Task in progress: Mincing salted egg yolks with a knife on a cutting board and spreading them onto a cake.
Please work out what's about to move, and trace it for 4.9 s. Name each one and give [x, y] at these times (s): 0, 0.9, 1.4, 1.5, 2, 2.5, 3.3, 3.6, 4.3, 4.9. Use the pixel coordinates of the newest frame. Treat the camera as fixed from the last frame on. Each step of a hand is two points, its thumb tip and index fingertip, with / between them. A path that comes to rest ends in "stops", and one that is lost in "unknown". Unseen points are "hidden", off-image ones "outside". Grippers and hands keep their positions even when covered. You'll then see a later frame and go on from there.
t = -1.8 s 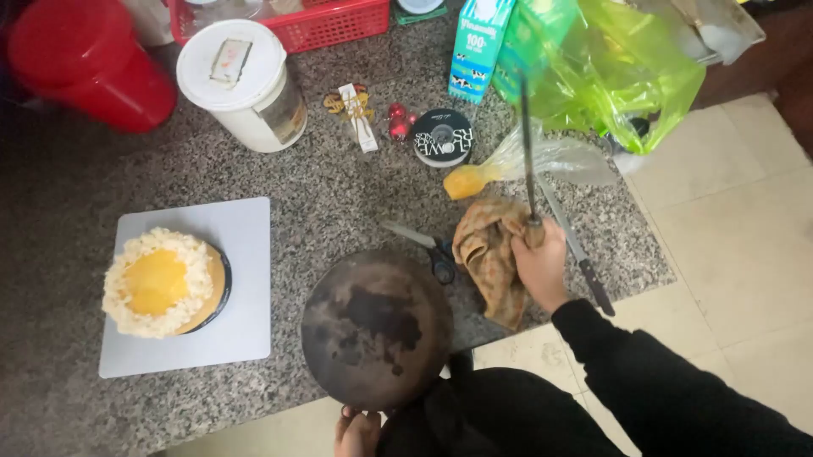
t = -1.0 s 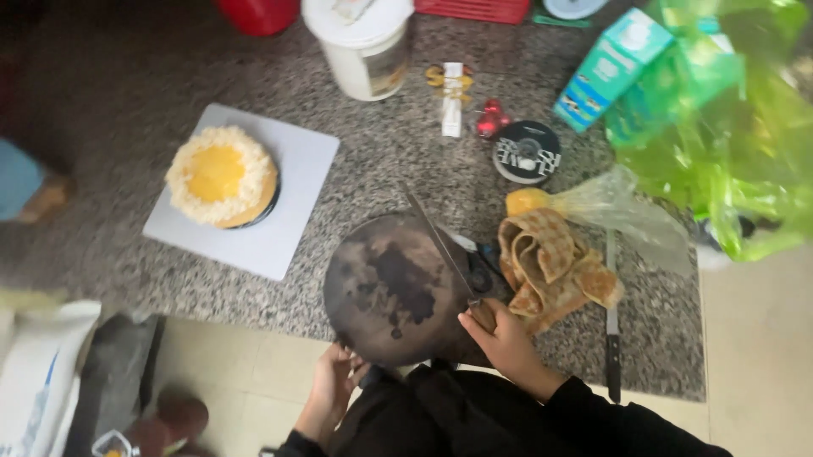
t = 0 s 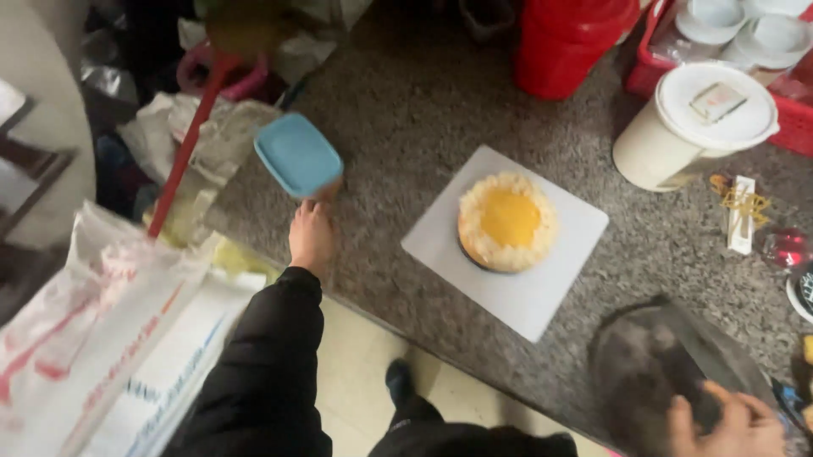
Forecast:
wooden-handled kitchen knife: [686, 368] [723, 411] stops
round dark cutting board: [673, 387] [673, 387] [673, 387] [673, 387] [673, 387] [673, 387] [673, 387] [673, 387] [673, 387] [656, 382]
blue plastic lid: [299, 155] [366, 244] [354, 260] [351, 257] [340, 246] [299, 225] [344, 171] [341, 165] hidden hidden
clear plastic container of salted egg yolks: [318, 185] [354, 242] [335, 237] [331, 234] [316, 207] [318, 140] [350, 218] [368, 251] outside outside
left hand: [329, 222]/[329, 213] [359, 225]/[364, 194] [357, 208]/[369, 206] [369, 197]/[376, 209] [375, 166]/[369, 204] [302, 156]/[303, 193] [297, 173]/[299, 156] [292, 171]/[303, 163] [488, 340]/[508, 324] [603, 443]/[618, 448]
right hand: [682, 402]/[714, 383] [408, 242]/[415, 220] [400, 232]/[404, 230] [402, 242]/[406, 235] [385, 250]/[389, 244] [308, 171]/[298, 166] [380, 254]/[384, 257] [393, 307]/[400, 305] outside outside

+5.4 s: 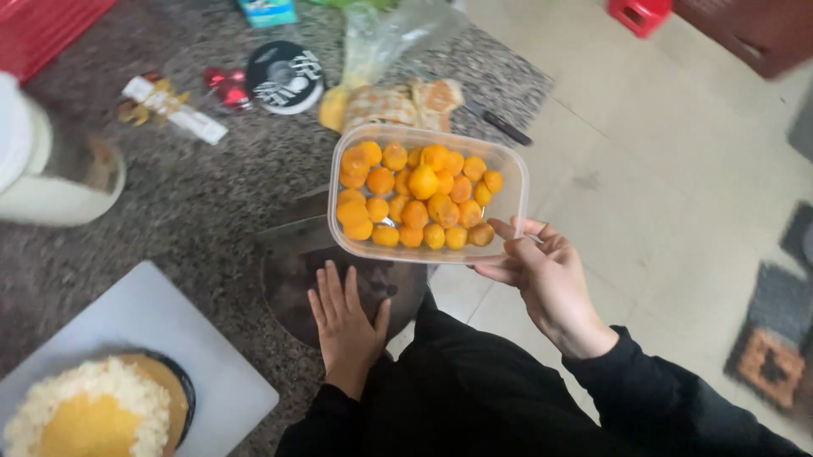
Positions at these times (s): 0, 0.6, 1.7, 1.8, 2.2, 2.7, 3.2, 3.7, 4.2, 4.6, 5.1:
wooden-handled kitchen knife: [309, 235] [309, 235] [309, 235] [301, 260] [351, 268] [367, 296] [415, 323] [359, 315] [332, 322] [313, 318] [320, 302]
round dark cutting board: [343, 269] [352, 288] [345, 283] stops
clear plastic container of salted egg yolks: [427, 194] [299, 153] [279, 164] stops
left hand: [387, 300]/[350, 269] [380, 327]/[344, 283] [277, 270]/[271, 261] [244, 232]/[237, 226] [244, 190]/[228, 190] [266, 195]/[240, 194] [343, 319]/[334, 313] [339, 307]/[325, 293] [346, 300]/[341, 308] stops
right hand: [509, 242]/[507, 233] [369, 172]/[359, 164] [390, 226]/[401, 210] [403, 263]/[409, 236] [446, 292]/[433, 263] [462, 327]/[455, 306] [455, 342]/[471, 323] [397, 325]/[397, 318] [390, 324]/[386, 319] [399, 333]/[391, 328] [385, 323]/[380, 314]

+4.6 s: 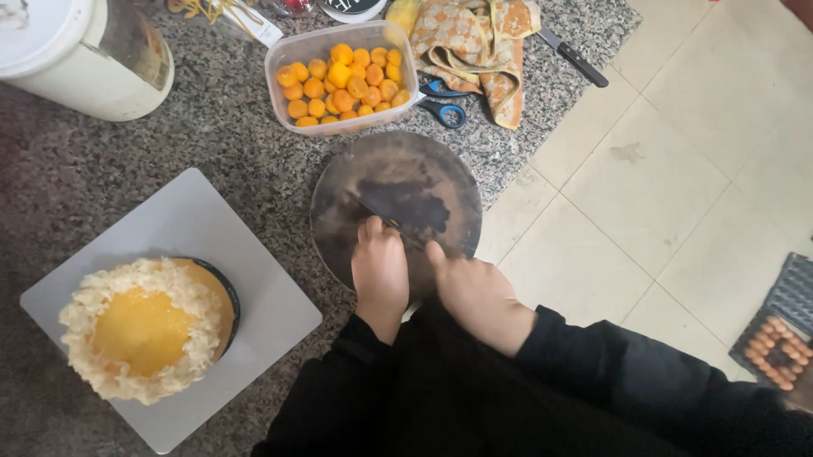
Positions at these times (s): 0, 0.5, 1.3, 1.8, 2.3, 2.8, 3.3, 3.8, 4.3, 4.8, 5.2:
right hand: [452, 272]/[443, 267] [437, 261]/[431, 252] [449, 268]/[436, 255] [455, 269]/[441, 258] [442, 257]/[425, 243] [445, 259]/[424, 243] [453, 262]/[431, 243] [456, 268]/[432, 247] [447, 258]/[422, 237] [454, 259]/[430, 239] [439, 257]/[422, 240]

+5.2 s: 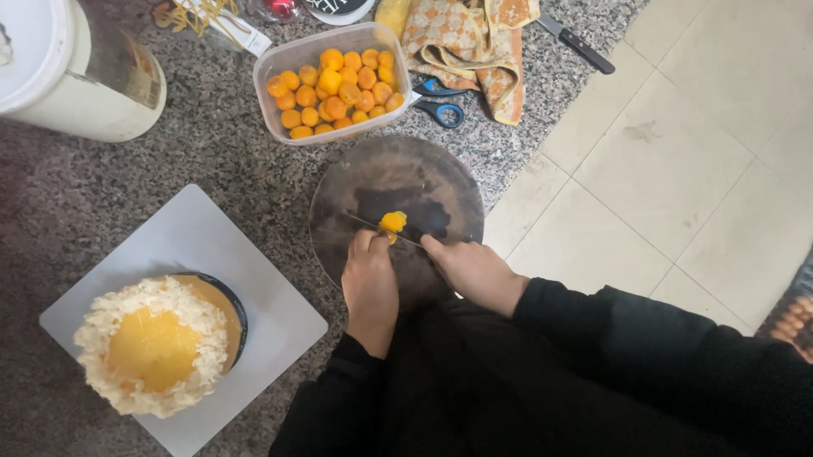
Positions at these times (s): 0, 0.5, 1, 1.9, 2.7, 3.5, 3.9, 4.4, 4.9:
left hand: [387, 246]/[387, 244] [382, 245]/[381, 241] [389, 243]/[383, 243] [385, 244]/[386, 247] [384, 245]/[384, 241] [383, 246]/[384, 246] [385, 244]/[385, 247] [390, 243]/[370, 232] [394, 243]/[379, 238]

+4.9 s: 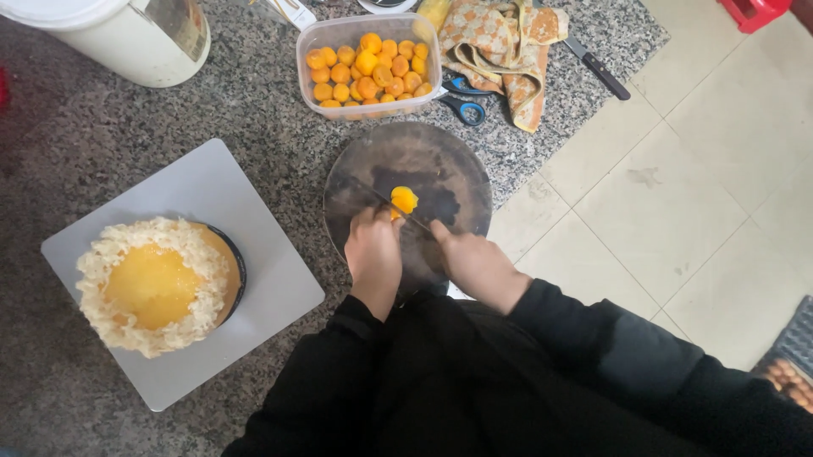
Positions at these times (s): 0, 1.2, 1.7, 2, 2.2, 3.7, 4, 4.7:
right hand: [449, 253]/[439, 239] [448, 254]/[443, 244] [448, 250]/[437, 232] [440, 252]/[434, 236] [439, 249]/[434, 239] [435, 250]/[433, 237] [432, 248]/[431, 237] [440, 253]/[440, 237]

